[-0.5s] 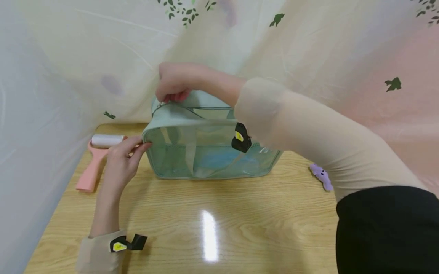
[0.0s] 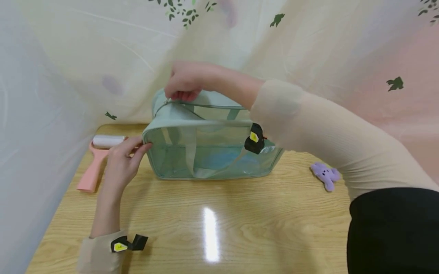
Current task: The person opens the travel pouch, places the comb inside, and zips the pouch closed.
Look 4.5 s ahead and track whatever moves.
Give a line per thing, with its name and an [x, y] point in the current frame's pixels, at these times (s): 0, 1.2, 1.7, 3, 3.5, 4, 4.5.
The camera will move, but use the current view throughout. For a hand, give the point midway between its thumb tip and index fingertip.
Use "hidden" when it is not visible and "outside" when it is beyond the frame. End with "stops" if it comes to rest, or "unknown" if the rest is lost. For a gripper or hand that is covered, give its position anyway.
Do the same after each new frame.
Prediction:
right hand: [174, 98] [204, 94] [215, 92] [239, 91] [248, 93] [256, 95] [267, 98]

